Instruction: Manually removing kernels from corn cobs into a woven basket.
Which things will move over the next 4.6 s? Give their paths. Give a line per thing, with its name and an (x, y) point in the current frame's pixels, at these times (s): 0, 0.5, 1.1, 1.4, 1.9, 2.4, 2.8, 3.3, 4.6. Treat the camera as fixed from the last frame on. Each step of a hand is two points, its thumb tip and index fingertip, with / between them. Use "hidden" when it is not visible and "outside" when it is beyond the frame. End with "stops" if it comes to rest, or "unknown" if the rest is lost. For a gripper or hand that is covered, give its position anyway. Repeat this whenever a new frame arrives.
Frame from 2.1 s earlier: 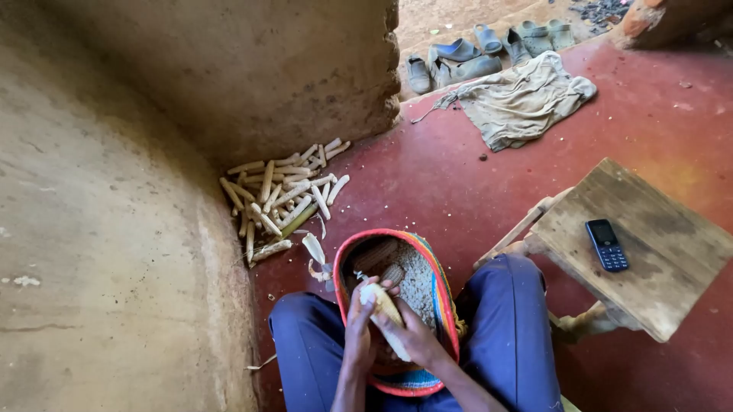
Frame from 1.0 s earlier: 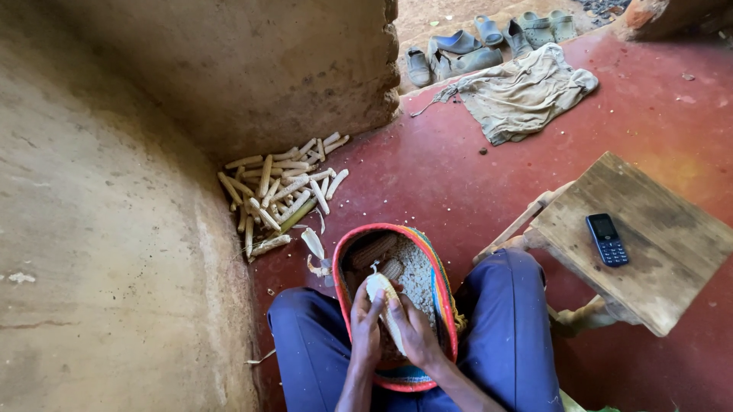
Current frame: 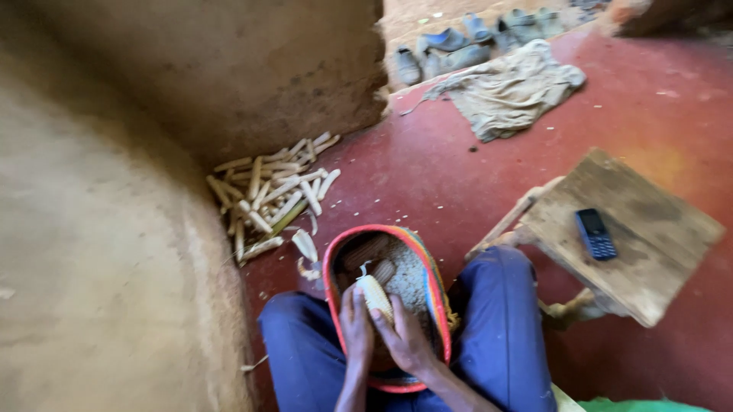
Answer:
pale corn cob: (376, 301) (370, 303) (394, 318) (402, 320) (400, 320) (404, 318) (404, 325) (400, 309) (374, 305)
left hand: (357, 292)/(362, 284) (349, 293)/(356, 289) (376, 291)/(386, 274) (384, 297)/(393, 281) (373, 291)/(388, 276) (379, 292)/(390, 282) (381, 294)/(394, 289) (403, 308)/(407, 289) (364, 295)/(361, 274)
right hand: (374, 312)/(377, 301) (370, 316)/(378, 304) (379, 307)/(380, 290) (382, 305)/(379, 291) (387, 300)/(385, 289) (401, 286)/(392, 289) (387, 297)/(385, 295) (405, 285)/(388, 272) (379, 304)/(377, 294)

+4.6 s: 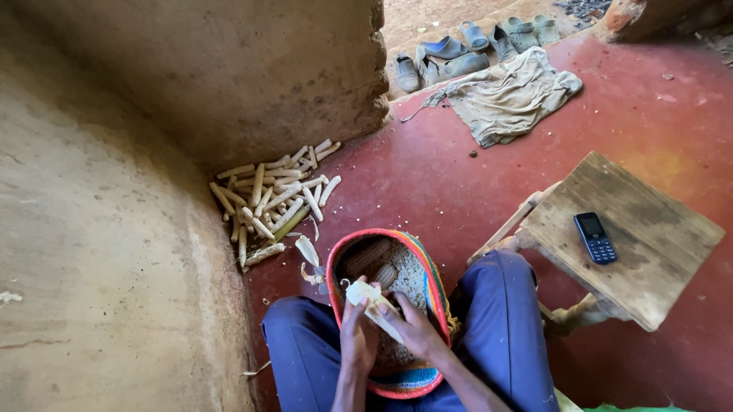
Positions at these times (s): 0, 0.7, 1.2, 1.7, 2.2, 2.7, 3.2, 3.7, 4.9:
pale corn cob: (376, 309) (372, 311) (380, 323) (395, 333) (396, 323) (390, 303) (387, 285) (395, 293) (388, 294)
colorful woven basket: (389, 314) (389, 314) (389, 314) (389, 314) (389, 314) (389, 314) (379, 272) (384, 305) (384, 305)
left hand: (366, 299)/(363, 278) (368, 301)/(358, 278) (364, 295)/(375, 287) (373, 296)/(395, 292) (364, 293)/(383, 285) (389, 329)/(384, 299) (392, 356)/(394, 349) (380, 323)/(376, 321) (382, 287)/(394, 288)
right hand: (380, 308)/(379, 298) (376, 312)/(377, 295) (373, 316)/(370, 305) (383, 308)/(371, 300) (388, 301)/(385, 305) (378, 287)/(375, 278) (391, 260)/(370, 261) (374, 282)/(381, 274) (378, 271)/(371, 270)

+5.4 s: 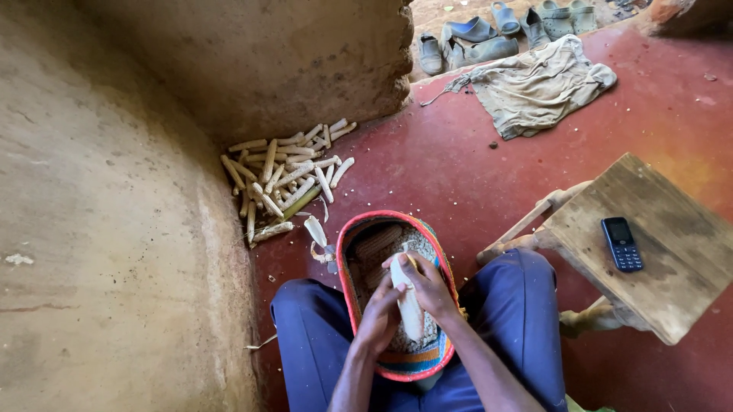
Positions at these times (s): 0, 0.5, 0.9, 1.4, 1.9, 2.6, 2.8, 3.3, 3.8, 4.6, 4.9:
pale corn cob: (407, 296) (387, 299) (393, 289) (393, 293) (400, 292) (393, 298) (394, 297) (393, 295) (396, 296) (384, 287) (377, 282)
left hand: (405, 285)/(409, 263) (386, 273)/(388, 263) (379, 270)/(387, 254) (377, 271)/(393, 255) (383, 273)/(402, 259) (378, 271)/(384, 265) (383, 273)/(388, 265) (376, 272)/(385, 257) (379, 269)/(384, 251) (391, 278)/(381, 268) (379, 275)/(374, 265)
right hand: (401, 257)/(386, 265) (399, 262)/(384, 263) (386, 288)/(382, 272) (395, 279)/(381, 261) (395, 280)/(385, 262) (386, 278)/(378, 275) (396, 273)/(386, 289) (393, 275)/(379, 270) (387, 267)/(376, 274) (402, 268)/(392, 259) (398, 270)/(393, 264)

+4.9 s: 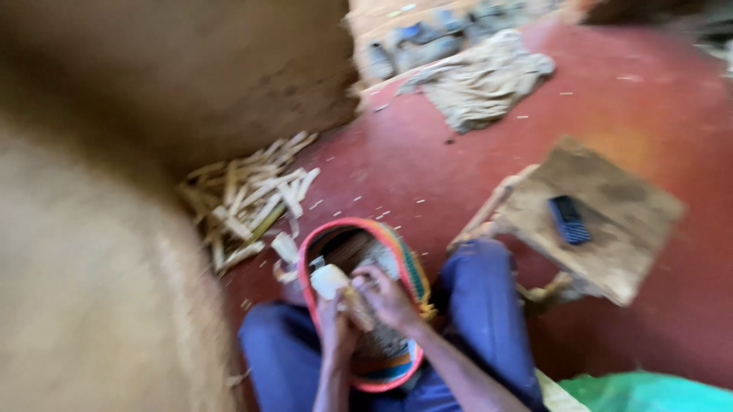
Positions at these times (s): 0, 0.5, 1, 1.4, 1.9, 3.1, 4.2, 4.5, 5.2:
pale corn cob: (341, 295) (342, 295) (342, 299) (363, 305) (346, 305) (353, 316) (358, 322) (359, 321) (368, 292)
left hand: (342, 288)/(337, 278) (334, 289)/(330, 271) (319, 284)/(341, 269) (341, 288)/(354, 263) (325, 284)/(342, 276) (314, 281)/(329, 275) (326, 281)/(341, 288) (321, 279)/(339, 274) (358, 289)/(356, 271)
right hand: (357, 280)/(352, 275) (353, 284)/(352, 272) (347, 294)/(338, 297) (348, 306)/(338, 285) (342, 306)/(334, 295) (339, 312)/(340, 304) (340, 324)/(337, 293) (333, 326)/(330, 292) (357, 272)/(353, 274)

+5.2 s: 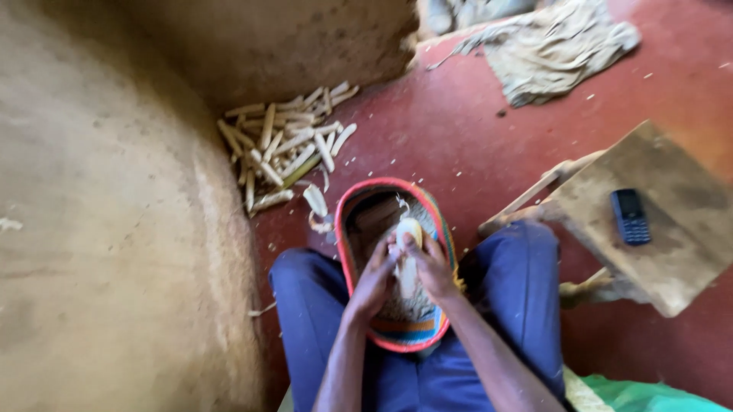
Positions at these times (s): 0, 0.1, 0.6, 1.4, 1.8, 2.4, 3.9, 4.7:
pale corn cob: (409, 255) (407, 257) (401, 266) (384, 266) (385, 265) (385, 269) (379, 267) (372, 264)
left hand: (400, 251)/(399, 232) (415, 256)/(401, 224) (405, 256)/(408, 238) (389, 245)/(389, 231) (394, 250)/(389, 237) (402, 251)/(397, 241) (392, 252)/(382, 239) (368, 246)/(376, 235)
right hand: (401, 233)/(394, 234) (411, 230)/(403, 226) (408, 235)/(399, 224) (406, 235)/(395, 229) (407, 234)/(396, 229) (405, 233)/(393, 232) (401, 236)/(390, 235) (377, 264)/(379, 241)

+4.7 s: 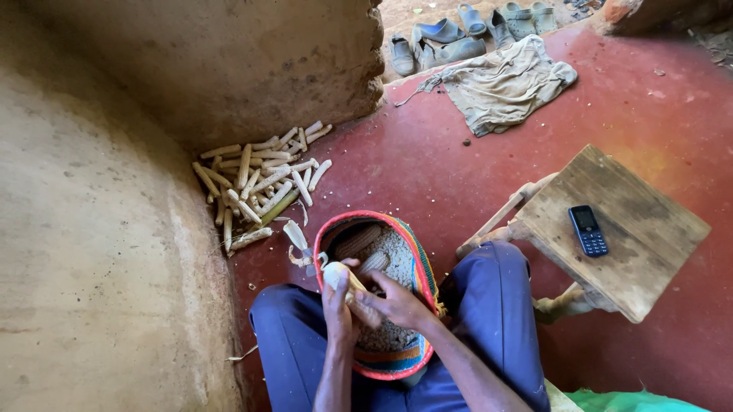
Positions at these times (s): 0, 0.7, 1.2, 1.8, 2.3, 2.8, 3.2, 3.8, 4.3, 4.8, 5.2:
pale corn cob: (352, 293) (378, 288) (382, 288) (368, 293) (382, 272) (374, 275) (364, 282) (361, 286) (361, 288) (366, 283) (359, 289)
left hand: (346, 275)/(354, 264) (359, 272)/(362, 258) (362, 274)/(367, 258) (347, 271)/(358, 262) (376, 279)/(376, 258) (375, 278)/(375, 268) (379, 283)/(368, 271) (372, 280)/(366, 269) (367, 278)/(365, 270) (368, 278)/(361, 262) (359, 272)/(362, 264)
right hand: (356, 292)/(357, 270) (366, 276)/(362, 281) (366, 286)/(364, 274) (360, 300)/(354, 270) (384, 263)/(377, 247) (377, 265)/(371, 269) (378, 256)/(368, 265) (380, 257)/(368, 260) (384, 256)/(372, 259) (382, 255)/(370, 259) (379, 262)/(369, 262)

